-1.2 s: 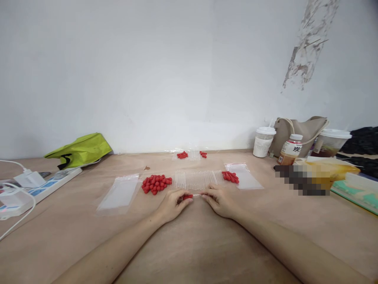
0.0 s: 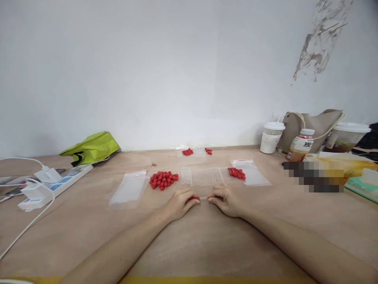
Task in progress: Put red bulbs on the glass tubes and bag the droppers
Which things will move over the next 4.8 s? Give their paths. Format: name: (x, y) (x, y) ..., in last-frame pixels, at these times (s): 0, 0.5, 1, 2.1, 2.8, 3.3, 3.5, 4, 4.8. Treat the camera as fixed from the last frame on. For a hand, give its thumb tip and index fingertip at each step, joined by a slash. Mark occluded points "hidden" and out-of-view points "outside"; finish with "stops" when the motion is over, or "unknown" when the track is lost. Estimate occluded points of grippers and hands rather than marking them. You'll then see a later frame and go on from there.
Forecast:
red rubber bulb: (196, 199) (194, 199) (194, 197) (194, 193) (208, 169) (225, 166) stops
clear glass tube: (206, 199) (205, 198) (205, 197) (206, 193) (220, 175) (230, 174) stops
left hand: (199, 201)/(200, 201) (199, 200)/(199, 201) (199, 200)/(199, 200) (199, 196)/(198, 196) (190, 192)/(191, 183) (189, 194)/(192, 192) (190, 193)/(193, 194) (191, 196)/(188, 198) (195, 184)/(198, 185)
right hand: (210, 199)/(209, 203) (208, 197)/(210, 205) (206, 197)/(206, 203) (211, 194)/(212, 200) (225, 177)/(224, 181) (231, 173)/(232, 176) (230, 172)/(232, 175) (235, 166)/(237, 169) (204, 180)/(206, 186)

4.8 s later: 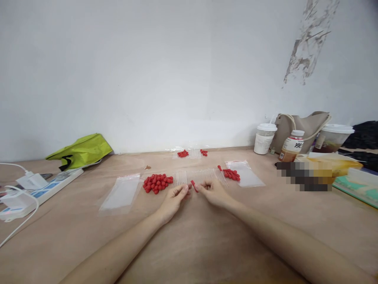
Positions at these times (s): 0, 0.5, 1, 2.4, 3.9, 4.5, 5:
red rubber bulb: (194, 185) (183, 187) (184, 189) (188, 198) (191, 199) (220, 168) (217, 167)
clear glass tube: hidden hidden (216, 179) (201, 199) (201, 198) (225, 179) (220, 177)
left hand: (189, 187)/(193, 188) (187, 189)/(182, 190) (189, 193)/(189, 191) (192, 200)/(194, 201) (193, 199)/(198, 197) (191, 198)/(182, 206) (190, 199)/(191, 197)
right hand: (199, 183)/(201, 189) (216, 175)/(217, 174) (217, 176)/(218, 174) (204, 200)/(198, 199) (203, 199)/(203, 202) (224, 169)/(226, 167) (224, 168)/(226, 167)

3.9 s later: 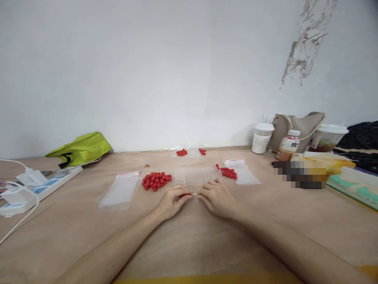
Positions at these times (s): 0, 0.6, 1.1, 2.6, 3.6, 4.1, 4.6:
red rubber bulb: (188, 195) (218, 166) (214, 166) stops
clear glass tube: (197, 194) (222, 177) (218, 175) stops
red rubber bulb: hidden hidden hidden (210, 180) (212, 181) (212, 181) (203, 194)
clear glass tube: hidden hidden hidden hidden (181, 176) (193, 175) (188, 193)
left hand: (191, 196)/(195, 194) (189, 195)/(179, 202) (188, 196)/(189, 194) (168, 181)/(171, 178) (187, 174)/(182, 173) (191, 176)/(189, 178) (184, 195)/(188, 192)
right hand: (200, 196)/(200, 199) (222, 167)/(223, 165) (221, 166)/(224, 166) (213, 181)/(215, 182) (214, 183)/(214, 183) (215, 182)/(210, 180) (204, 197)/(202, 194)

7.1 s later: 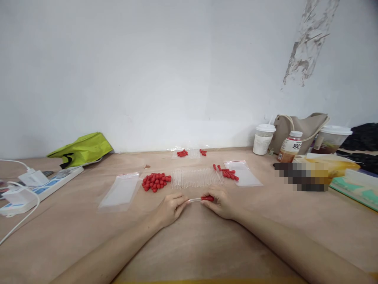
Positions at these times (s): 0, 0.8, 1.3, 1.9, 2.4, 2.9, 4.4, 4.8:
red rubber bulb: (207, 199) (206, 201) (205, 199) (210, 184) (225, 161) (219, 163) (218, 166) (218, 166)
clear glass tube: (194, 200) (194, 203) (192, 200) (198, 197) (226, 175) (221, 174) stops
left hand: (189, 202)/(191, 204) (189, 203)/(192, 206) (187, 201)/(191, 201) (188, 207)/(192, 202) (189, 206)/(193, 205) (188, 206)/(192, 206) (181, 174)/(177, 172) (183, 174)/(180, 172)
right hand: (203, 202)/(203, 202) (200, 209)/(200, 205) (204, 210)/(199, 197) (210, 184)/(208, 178) (224, 160)/(226, 159) (216, 163)/(218, 160) (209, 197)/(208, 197) (209, 197)/(209, 197)

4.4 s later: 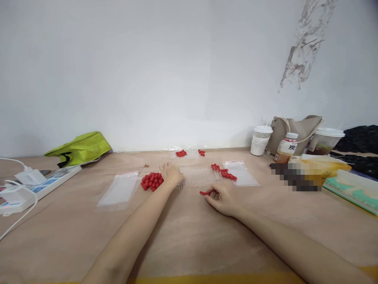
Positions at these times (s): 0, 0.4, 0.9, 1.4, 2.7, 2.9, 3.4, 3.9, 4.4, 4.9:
red rubber bulb: (204, 193) (205, 193) (207, 190) (206, 196) (204, 200) (206, 197) (209, 201) (210, 190) (224, 158) (215, 164)
clear glass tube: hidden (180, 178) (188, 188) (193, 197) (194, 199) (195, 197) (196, 200) (196, 195) (225, 172) (218, 174)
left hand: (180, 174)/(176, 172) (182, 174)/(179, 172) (184, 190)/(184, 193) (187, 199)/(190, 199) (192, 201)/(192, 206) (191, 200)/(193, 200) (189, 203)/(190, 204) (188, 200)/(190, 203) (187, 202)/(190, 196) (186, 202)/(188, 200)
right hand: (207, 196)/(206, 196) (207, 196)/(207, 196) (208, 192)/(204, 189) (204, 199)/(201, 194) (199, 202)/(201, 202) (202, 199)/(204, 199) (203, 204)/(204, 204) (205, 194)/(204, 189) (223, 154)/(222, 154) (215, 162)/(215, 159)

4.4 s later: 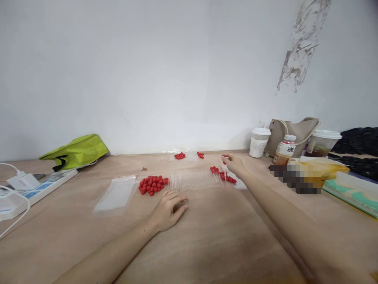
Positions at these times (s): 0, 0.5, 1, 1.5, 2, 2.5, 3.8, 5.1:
red rubber bulb: (224, 161) (215, 167) stops
clear glass tube: (225, 175) (218, 177) stops
red rubber bulb: hidden hidden hidden (240, 171) (210, 192) (212, 190) (206, 204) (210, 206)
clear glass tube: hidden hidden hidden hidden hidden (181, 178) (196, 205) (197, 206)
left hand: (186, 206)/(189, 200) (185, 206)/(187, 204) (183, 203)/(180, 207) (173, 186)/(171, 188) (182, 173)/(177, 173) (189, 168)/(185, 169) (191, 207)/(196, 206) (190, 208)/(192, 210)
right hand: (222, 157)/(221, 157) (214, 164)/(214, 161) (233, 177)/(238, 180) (232, 174)/(238, 179) (213, 194)/(215, 195) (215, 193)/(212, 186) (206, 205)/(200, 205) (205, 208)/(206, 209)

